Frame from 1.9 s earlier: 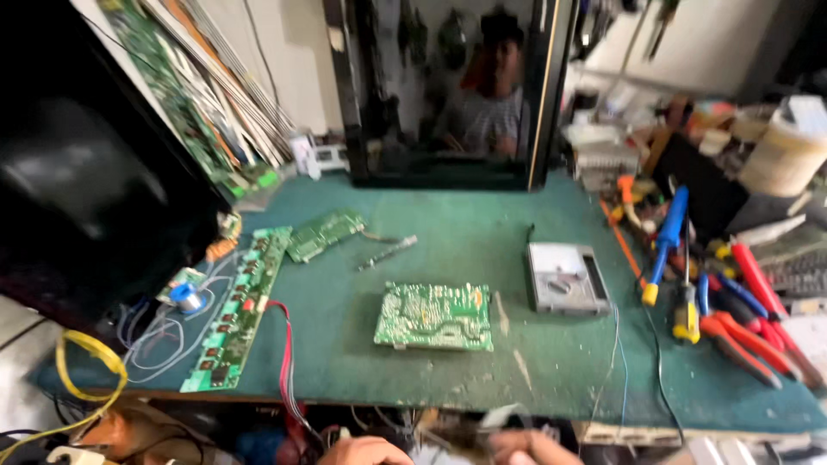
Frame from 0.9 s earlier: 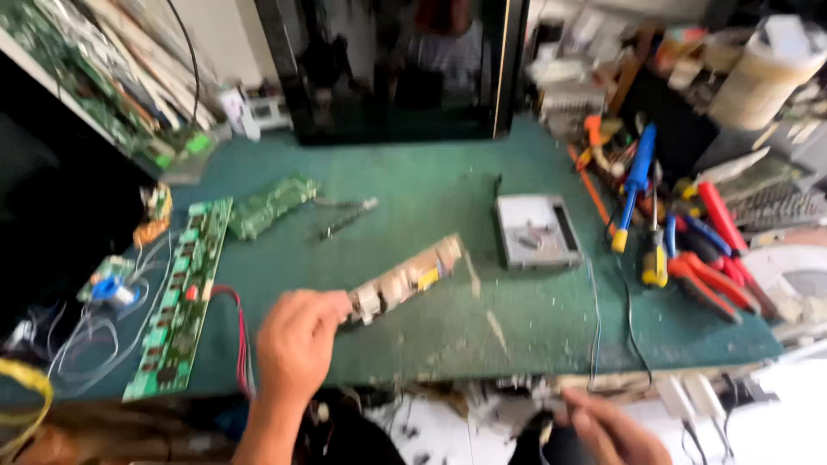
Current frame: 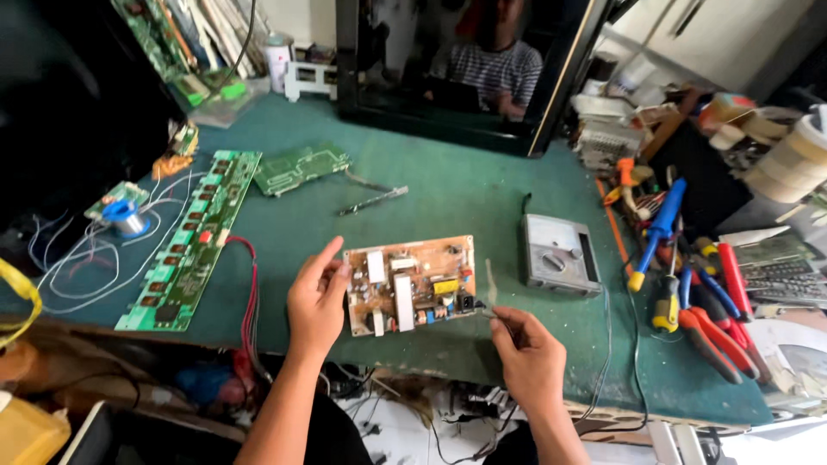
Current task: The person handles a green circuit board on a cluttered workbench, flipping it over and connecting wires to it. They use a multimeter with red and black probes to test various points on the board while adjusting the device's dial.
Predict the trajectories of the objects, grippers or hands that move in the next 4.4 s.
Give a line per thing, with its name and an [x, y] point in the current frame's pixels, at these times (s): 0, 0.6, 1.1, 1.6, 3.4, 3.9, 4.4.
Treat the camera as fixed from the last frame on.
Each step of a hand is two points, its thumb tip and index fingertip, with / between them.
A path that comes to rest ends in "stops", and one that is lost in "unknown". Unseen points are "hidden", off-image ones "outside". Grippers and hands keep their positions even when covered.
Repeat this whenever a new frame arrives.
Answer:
green and tan power supply circuit board: [411, 284] [410, 286] [411, 286] [412, 285] [358, 382] outside hidden
grey power cord with plug and connectors: [501, 426] [490, 407] [485, 396] [491, 386] hidden hidden [565, 246]
left hand: [346, 273]/[348, 252] [347, 282]/[349, 258] [346, 283]/[347, 254] [344, 282]/[346, 253] [198, 319]/[212, 303] outside unknown
right hand: [497, 330]/[497, 321] [477, 323]/[477, 319] [471, 320]/[472, 315] [473, 314]/[485, 298] outside unknown

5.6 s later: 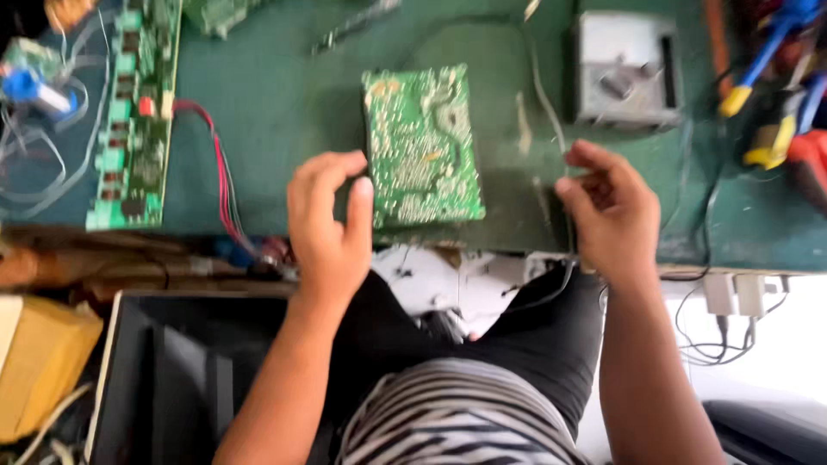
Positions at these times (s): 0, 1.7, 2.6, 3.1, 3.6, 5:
green and tan power supply circuit board: [423, 146] [451, 141] [457, 154] outside outside outside
grey power cord with plug and connectors: [563, 161] hidden [565, 145] [565, 1] [516, 35] [525, 51]
left hand: [373, 194]/[365, 171] [372, 364]/[417, 341] [391, 102]/[386, 124] outside outside outside

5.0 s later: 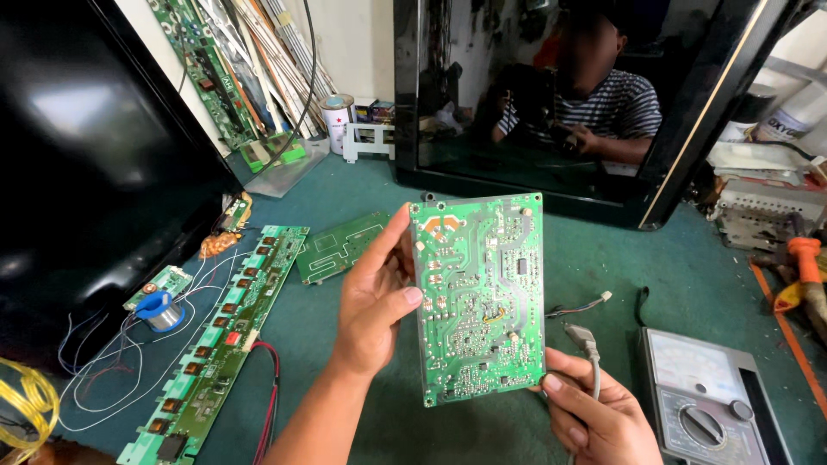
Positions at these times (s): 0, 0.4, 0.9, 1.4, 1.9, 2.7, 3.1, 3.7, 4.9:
green and tan power supply circuit board: [479, 298] [458, 316] [473, 334] [465, 326] [461, 336] [486, 352] [482, 345] [473, 346] [470, 339]
grey power cord with plug and connectors: [594, 375] [573, 373] outside stops
red multimeter probe with blue lead: hidden hidden hidden hidden hidden hidden outside outside [540, 424]
left hand: [417, 300]/[409, 223] [398, 260]/[390, 238] [431, 272]/[426, 259] [424, 275]/[441, 265] [409, 278]/[411, 260] [445, 283]/[452, 264] [438, 277]/[443, 262] stops
right hand: [554, 394]/[544, 360] [525, 403]/[523, 383] [634, 355]/[661, 402] outside outside outside outside outside [535, 444]/[543, 442]

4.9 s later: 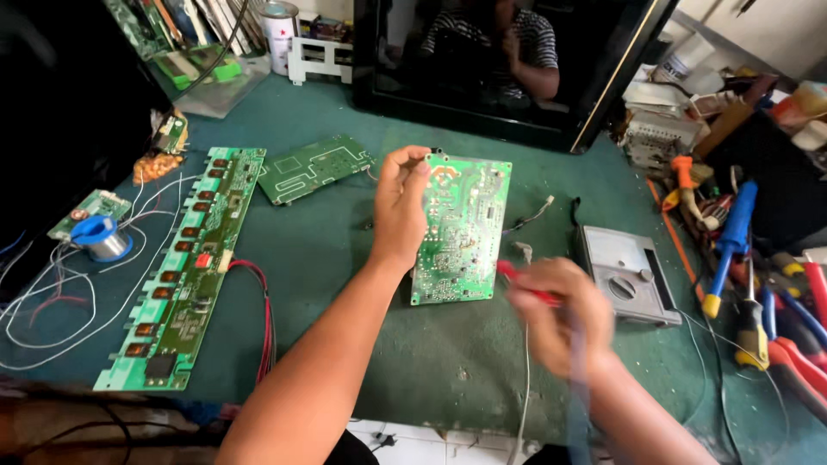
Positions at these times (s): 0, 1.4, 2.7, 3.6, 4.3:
green and tan power supply circuit board: [460, 230] [465, 211] stops
red multimeter probe with blue lead: [527, 284] [474, 279] [474, 252] [473, 258] [476, 260]
right hand: [523, 300]/[530, 297] [469, 283]/[466, 278] [469, 261]/[468, 260] stops

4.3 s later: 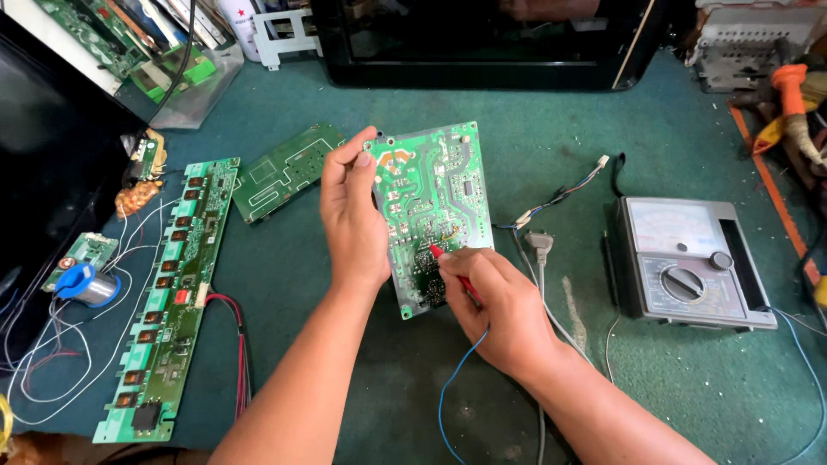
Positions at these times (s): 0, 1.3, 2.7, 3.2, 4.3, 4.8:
red multimeter probe with blue lead: [456, 274] [466, 275] [580, 204] [600, 201] [609, 203] [599, 204]
right hand: [449, 280]/[449, 281] [453, 282]/[455, 284] [590, 226]/[593, 212] [618, 222]/[615, 212] [625, 223]/[629, 229] [617, 225]/[616, 221]

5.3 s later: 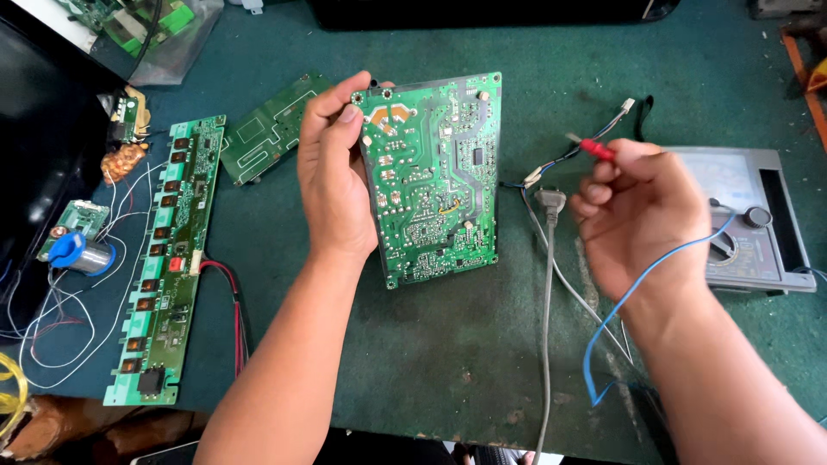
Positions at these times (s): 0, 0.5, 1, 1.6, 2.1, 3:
green and tan power supply circuit board: [432, 178] [433, 179] [433, 181] [433, 180] [381, 159] [456, 257]
grey power cord with plug and connectors: [545, 355] [545, 355] [545, 355] [545, 355] [545, 355] [652, 393]
red multimeter probe with blue lead: [603, 152] [580, 163] [576, 160] [605, 142] [570, 191] outside
left hand: [355, 123]/[365, 92] [357, 125]/[366, 89] [355, 124]/[366, 91] [344, 118]/[355, 88] [291, 116]/[301, 85] [430, 177]/[451, 154]
right hand: [620, 176]/[620, 168] [591, 180]/[598, 176] [588, 179]/[598, 176] [618, 157]/[618, 149] [526, 231]/[556, 189] outside

